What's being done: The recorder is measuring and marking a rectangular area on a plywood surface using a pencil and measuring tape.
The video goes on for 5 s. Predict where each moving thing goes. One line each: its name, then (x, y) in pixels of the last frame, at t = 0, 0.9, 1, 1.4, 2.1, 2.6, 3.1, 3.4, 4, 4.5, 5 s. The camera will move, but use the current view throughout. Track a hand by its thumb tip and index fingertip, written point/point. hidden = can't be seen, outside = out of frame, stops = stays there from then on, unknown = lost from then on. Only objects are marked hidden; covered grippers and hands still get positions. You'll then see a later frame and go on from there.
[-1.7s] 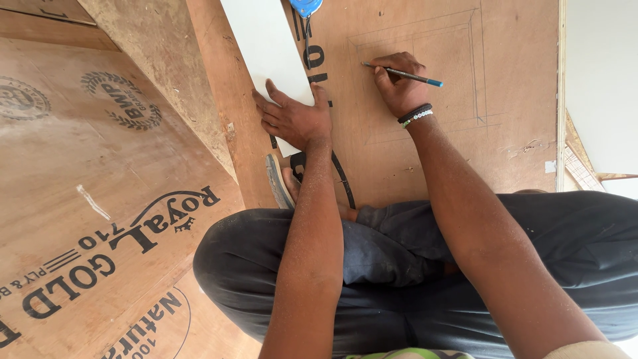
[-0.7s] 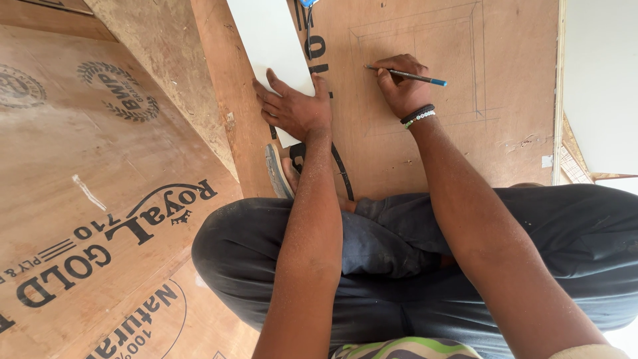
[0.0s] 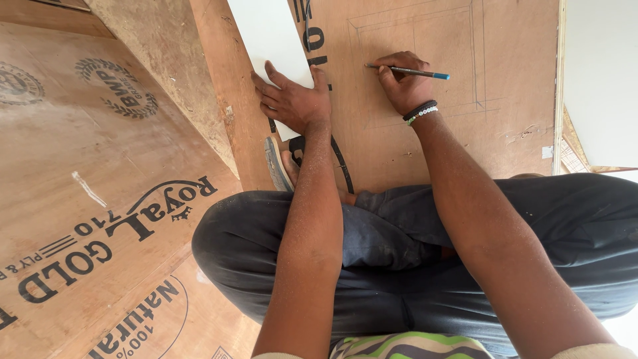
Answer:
dark pencil with blue end: (408, 71) (410, 74) (410, 73) (411, 73) (413, 76) (413, 79) (414, 84) stops
right hand: (384, 66)/(377, 64) (384, 72)/(380, 71) (384, 71)/(379, 71) (385, 73)/(379, 72) (387, 77)/(381, 78) (388, 83)/(380, 83) (388, 89)/(381, 89) (388, 92)/(382, 93) (388, 95)/(381, 96) (389, 99)/(383, 100) (390, 99)/(384, 101)

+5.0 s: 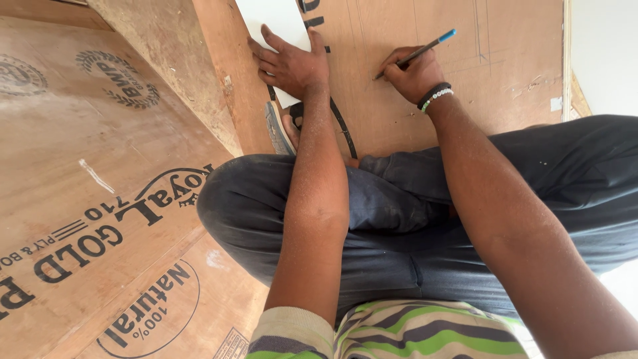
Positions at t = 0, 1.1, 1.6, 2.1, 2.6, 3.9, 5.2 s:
dark pencil with blue end: (416, 54) (390, 88) outside outside (476, 5) (403, 89) (393, 96)
left hand: (309, 32)/(259, 26) (316, 13)/(256, 14) (355, 21)/(329, 6) (329, 3)/outside (306, 9)/(246, 24) (308, 11)/(258, 20) (309, 12)/(258, 19)
right hand: (389, 68)/(384, 71) (387, 65)/(382, 47) outside outside outside (398, 80)/(399, 66) (388, 89)/(390, 74)

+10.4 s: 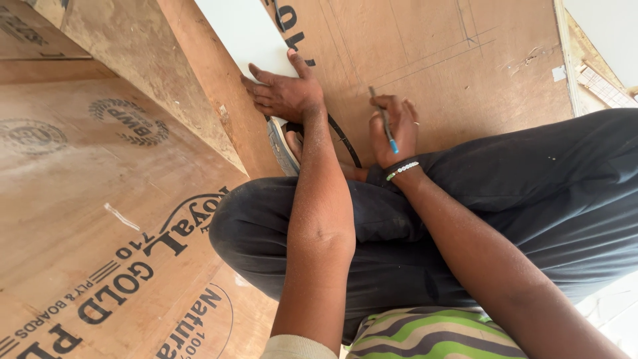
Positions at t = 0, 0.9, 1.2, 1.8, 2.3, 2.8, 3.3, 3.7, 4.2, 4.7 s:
dark pencil with blue end: (384, 120) (406, 104) (413, 112) (398, 110) (403, 107) (420, 95) (416, 100) (420, 99) (428, 92) outside
left hand: (290, 52)/(246, 65) (291, 51)/(248, 66) (294, 51)/(247, 67) (300, 53)/(249, 65) stops
right hand: (380, 114)/(377, 101) (405, 99)/(397, 86) (407, 103)/(402, 83) (391, 105)/(389, 94) (400, 100)/(397, 91) (420, 90)/(413, 80) (412, 95)/(407, 88) (418, 92)/(412, 85) (429, 86)/(422, 76) outside

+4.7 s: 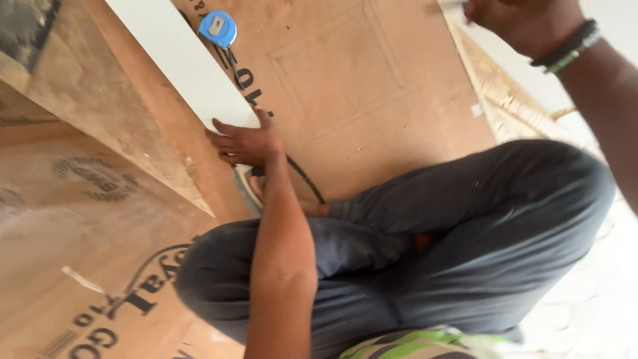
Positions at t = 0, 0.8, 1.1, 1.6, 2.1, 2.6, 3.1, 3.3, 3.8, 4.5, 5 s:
dark pencil with blue end: (454, 4) (414, 95) (411, 98) (418, 97) (427, 92) (433, 93) (422, 99) (427, 97) (439, 91) (456, 84) (469, 76)
left hand: (257, 108)/(210, 122) (254, 100)/(207, 112) (252, 99)/(206, 112) (252, 100)/(206, 112) (253, 100)/(207, 113) (254, 101)/(208, 113) stops
right hand: (472, 13)/(482, 10) (386, 101)/(382, 98) (385, 106)/(378, 103) (389, 104)/(384, 102) (398, 98)/(394, 98) (400, 100)/(398, 98) (393, 105)/(388, 103) (399, 101)/(394, 100) (408, 94)/(404, 94) (422, 85)/(422, 87) (429, 76)/(432, 79)

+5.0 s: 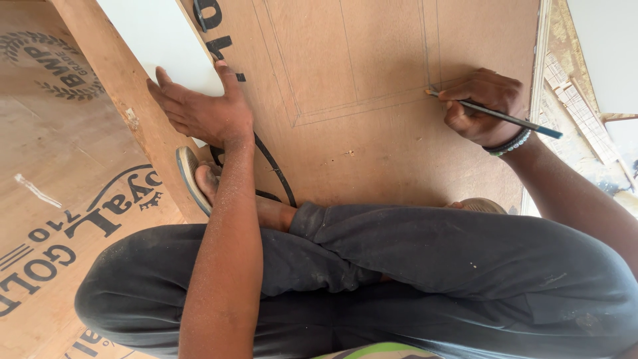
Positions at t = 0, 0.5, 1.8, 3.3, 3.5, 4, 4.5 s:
dark pencil with blue end: (492, 114) (575, 93) outside (309, 67) (301, 65) (299, 68) (309, 65)
left hand: (218, 63)/(152, 70) (222, 68)/(154, 75) (227, 78)/(161, 81) (232, 78)/(164, 82) stops
right hand: (443, 97)/(448, 98) (525, 78)/(513, 77) outside (298, 50)/(293, 26) (290, 51)/(286, 24) (295, 47)/(291, 21) (303, 46)/(303, 21)

